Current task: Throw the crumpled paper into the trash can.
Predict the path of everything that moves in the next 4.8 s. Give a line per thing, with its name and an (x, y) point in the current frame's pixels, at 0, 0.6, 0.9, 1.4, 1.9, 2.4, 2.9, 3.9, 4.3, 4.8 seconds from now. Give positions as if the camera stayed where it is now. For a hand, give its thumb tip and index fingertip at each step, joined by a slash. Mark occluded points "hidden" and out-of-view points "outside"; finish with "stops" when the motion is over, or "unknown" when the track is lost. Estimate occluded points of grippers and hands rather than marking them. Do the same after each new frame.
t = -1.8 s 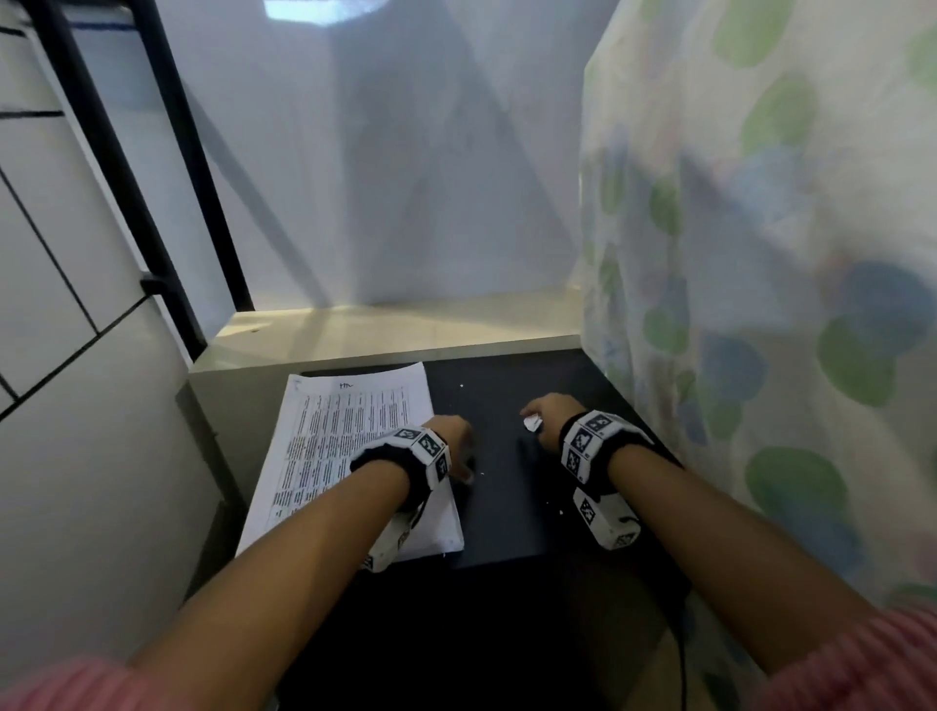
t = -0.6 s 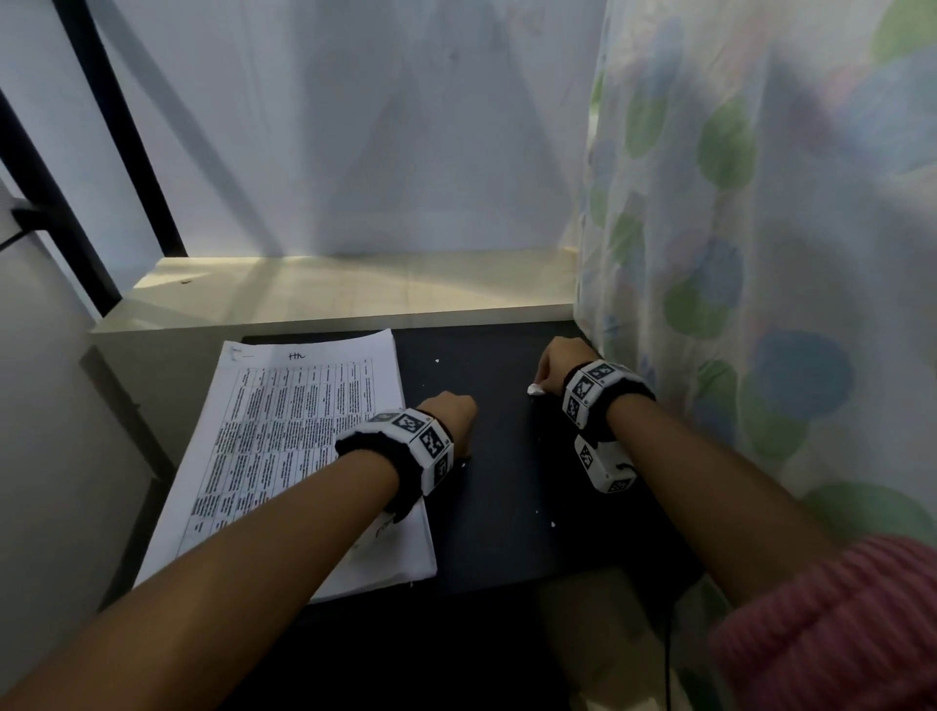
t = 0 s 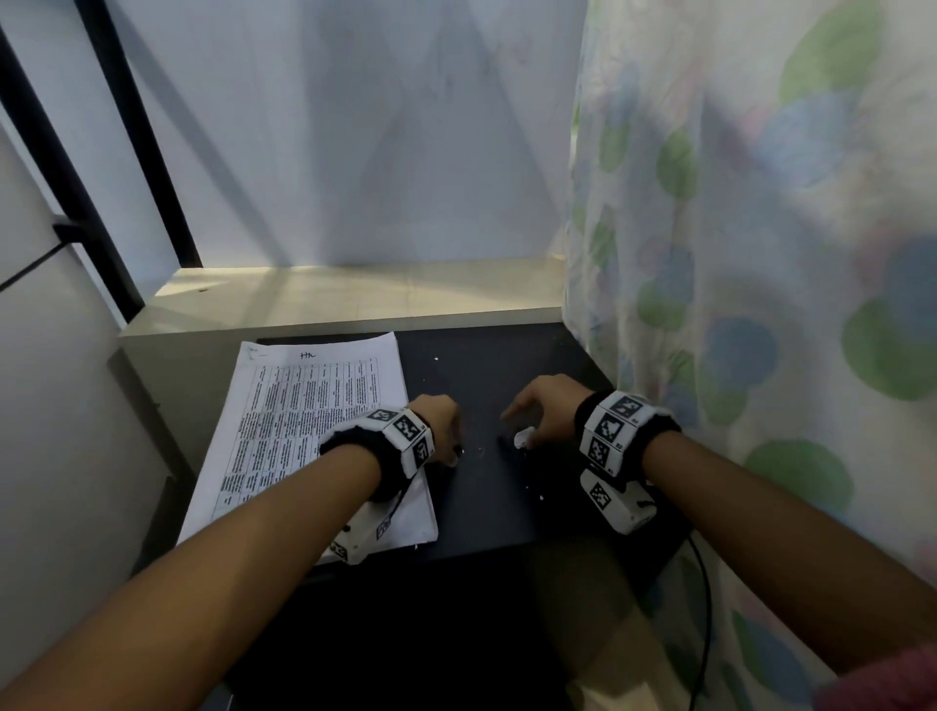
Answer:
small crumpled white paper: (523, 437) (528, 439) (540, 411) (546, 445) (529, 437) (506, 441) (530, 435) (500, 448) (517, 442) (527, 436)
left hand: (456, 457)/(456, 436) (481, 455)/(476, 438) (483, 432)/(477, 420) (467, 444)/(454, 424) (476, 444)/(464, 425) (487, 440)/(480, 422) (490, 427)/(486, 420) (494, 449)/(485, 441) (482, 453)/(473, 435) (504, 465)/(504, 453)
right hand: (522, 446)/(506, 419) (524, 444)/(519, 438) (534, 418)/(530, 407) (539, 446)/(542, 438) (522, 440)/(524, 427) (507, 445)/(512, 440) (524, 434)/(529, 438) (499, 447)/(500, 442) (517, 432)/(517, 444) (531, 433)/(528, 440)

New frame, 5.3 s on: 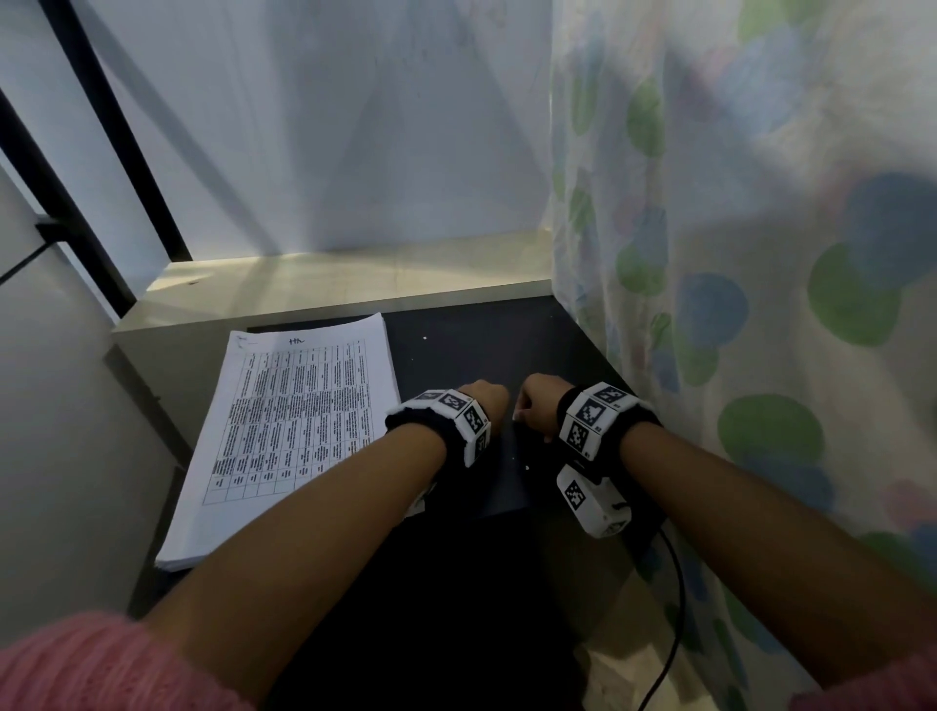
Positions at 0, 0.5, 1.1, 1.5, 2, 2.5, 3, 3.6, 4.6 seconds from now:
small crumpled white paper: (517, 415) (517, 424) (502, 430) (493, 434) hidden hidden hidden hidden hidden
left hand: (496, 420)/(487, 405) (450, 398)/(444, 404) (415, 414)/(413, 421) (411, 412)/(411, 418) (423, 421)/(425, 426) (269, 449)/(269, 471) (1, 643)/(21, 645) (119, 694)/(120, 707) (69, 610)/(81, 579)
right hand: (515, 412)/(526, 412) (516, 423)/(520, 426) (489, 431)/(491, 429) (488, 434)/(486, 424) (498, 435)/(509, 448) (350, 421)/(349, 440) (19, 613)/outside (147, 687)/(166, 689) (42, 643)/(27, 601)

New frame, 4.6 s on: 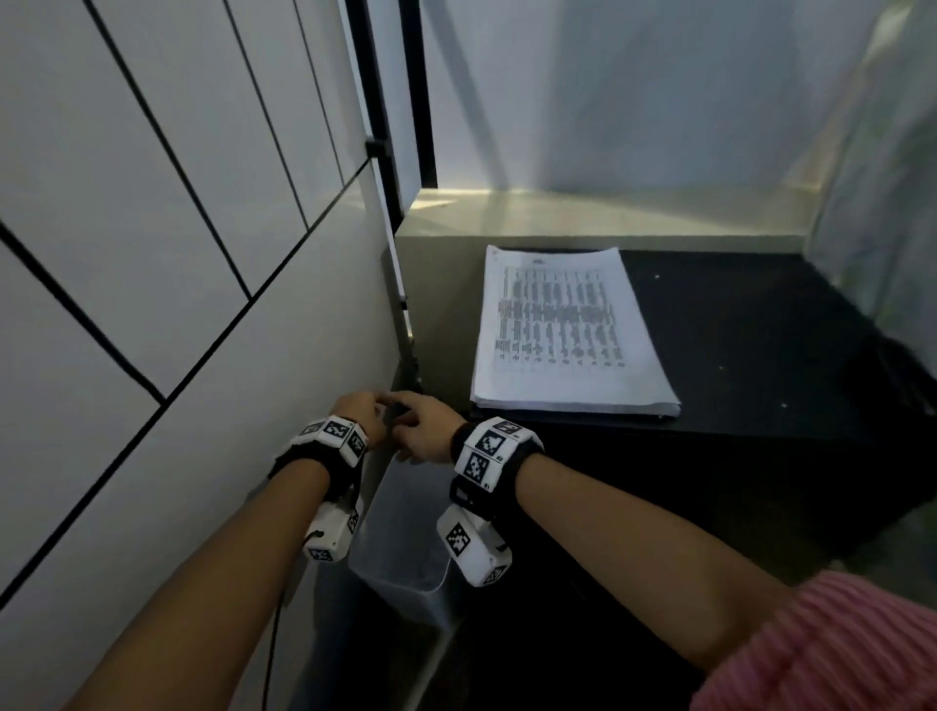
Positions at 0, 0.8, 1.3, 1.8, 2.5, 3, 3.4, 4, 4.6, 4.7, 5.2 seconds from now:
left hand: (394, 419)/(393, 403) (658, 309)/(650, 302) unknown
right hand: (397, 429)/(380, 402) (760, 368)/(729, 359) (742, 290)/(716, 282) (701, 294)/(691, 275) (792, 381)/(773, 362) (736, 359)/(729, 350) (734, 364)/(695, 342) (754, 381)/(747, 359) (744, 369)/(742, 371) (744, 368)/(737, 373) (763, 364)/(768, 374)

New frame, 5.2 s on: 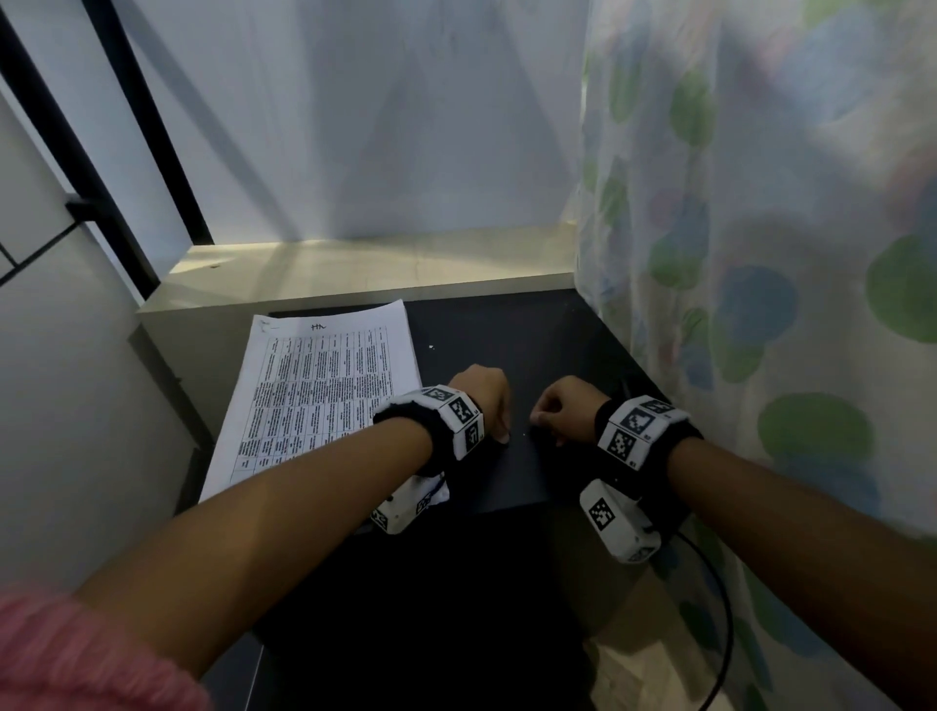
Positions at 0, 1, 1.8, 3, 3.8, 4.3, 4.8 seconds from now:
left hand: (505, 439)/(504, 426) (449, 370)/(438, 373) (426, 333)/(428, 335) (418, 326)/(407, 333) unknown
right hand: (532, 417)/(534, 429) (523, 430)/(526, 431) (517, 429)/(522, 431) (521, 422)/(520, 427) (544, 391)/(545, 403) (542, 399)/(548, 409) (524, 413)/(530, 430)

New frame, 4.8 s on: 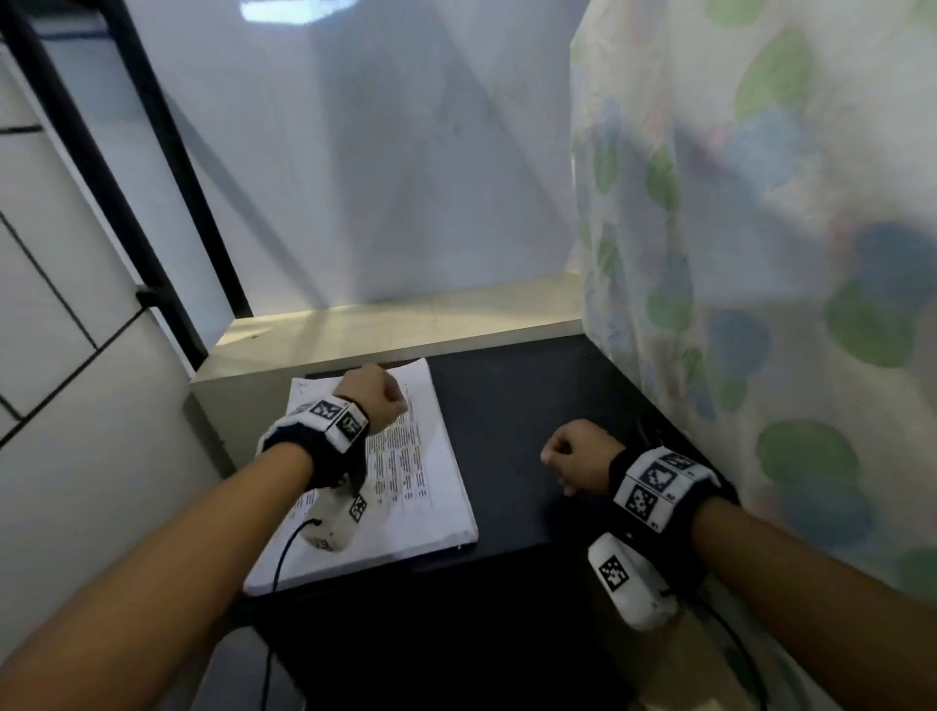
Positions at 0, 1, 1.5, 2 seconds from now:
left hand: (404, 402)/(401, 410) (157, 703)/(163, 709) outside/(202, 709) outside
right hand: (544, 454)/(551, 470) (199, 679)/(218, 654) outside outside

